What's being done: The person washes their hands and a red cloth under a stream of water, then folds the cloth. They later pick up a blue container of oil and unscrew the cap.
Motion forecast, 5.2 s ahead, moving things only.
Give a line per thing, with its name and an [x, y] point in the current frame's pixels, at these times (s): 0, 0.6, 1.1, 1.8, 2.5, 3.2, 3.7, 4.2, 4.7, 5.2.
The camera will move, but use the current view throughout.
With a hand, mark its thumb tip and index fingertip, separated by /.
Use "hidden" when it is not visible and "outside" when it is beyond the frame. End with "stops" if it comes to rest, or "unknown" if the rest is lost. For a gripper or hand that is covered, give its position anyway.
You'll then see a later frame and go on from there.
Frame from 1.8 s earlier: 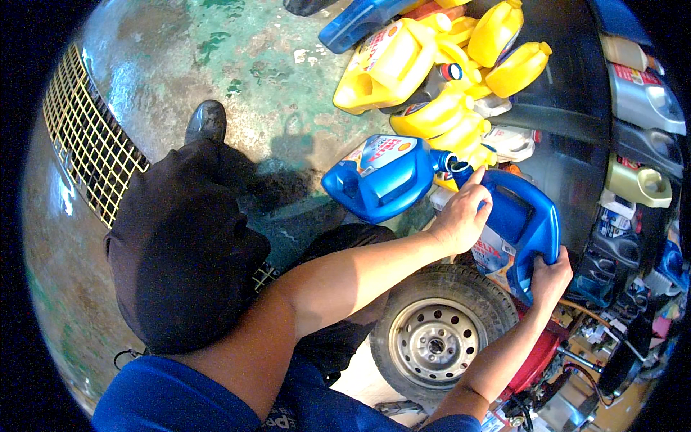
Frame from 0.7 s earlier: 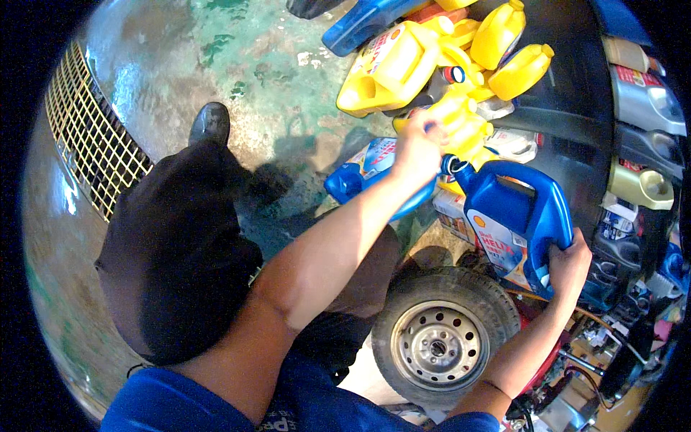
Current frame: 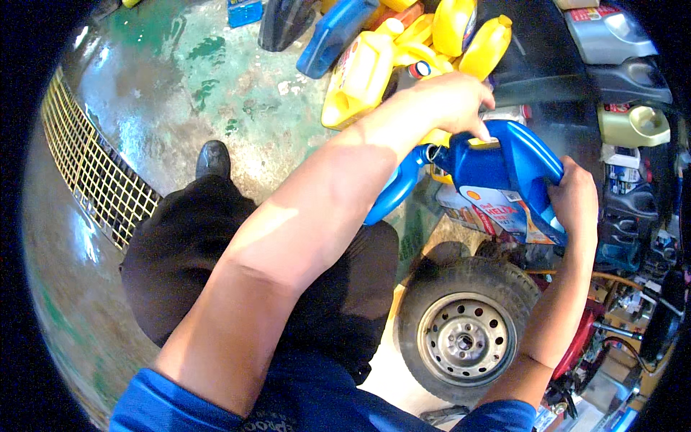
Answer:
large blue oil jug: [510, 178] [510, 175] [527, 179] [515, 169] [525, 165] [547, 176] [543, 175] [534, 174] stops
small blue cap: hidden hidden hidden hidden [453, 39] [455, 35] [451, 38] [453, 49] [460, 53] hidden
left hand: [487, 143]/[490, 107] [471, 149]/[473, 129] [468, 155]/[469, 138] [450, 75]/[440, 58] [466, 49]/[452, 37] [469, 45]/[455, 38] [465, 43]/[452, 36] [468, 56]/[454, 50] [473, 57]/[459, 49] [453, 177]/[438, 187]
right hand: [560, 188]/[563, 173] [555, 179]/[560, 141] [481, 179]/[484, 165] [459, 164]/[470, 157] [457, 183]/[465, 182] [463, 196]/[474, 197] [460, 193]/[470, 197] [457, 194]/[467, 199] [456, 194]/[464, 196] [455, 192]/[464, 192]

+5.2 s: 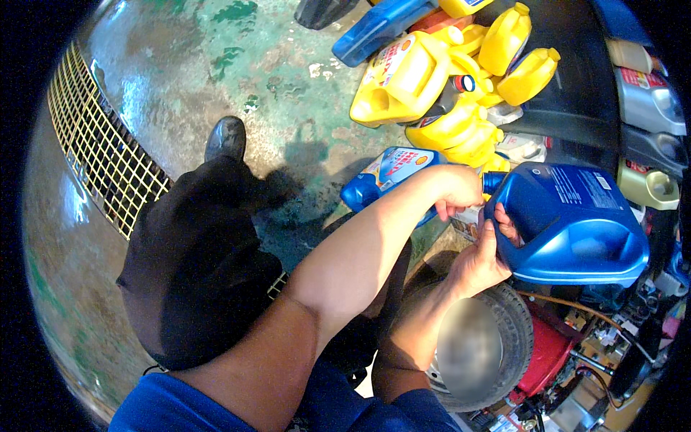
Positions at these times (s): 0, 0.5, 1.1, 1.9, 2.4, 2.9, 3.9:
left hand: [482, 201]/[464, 207] [479, 214]/[476, 221] [477, 216]/[482, 217] [473, 215]/[478, 215] stops
right hand: [489, 222]/[498, 224] [487, 220]/[497, 225] [485, 218]/[495, 224] [480, 218]/[488, 219] [477, 219]/[486, 215] [475, 220]/[482, 218] [473, 221]/[480, 220]

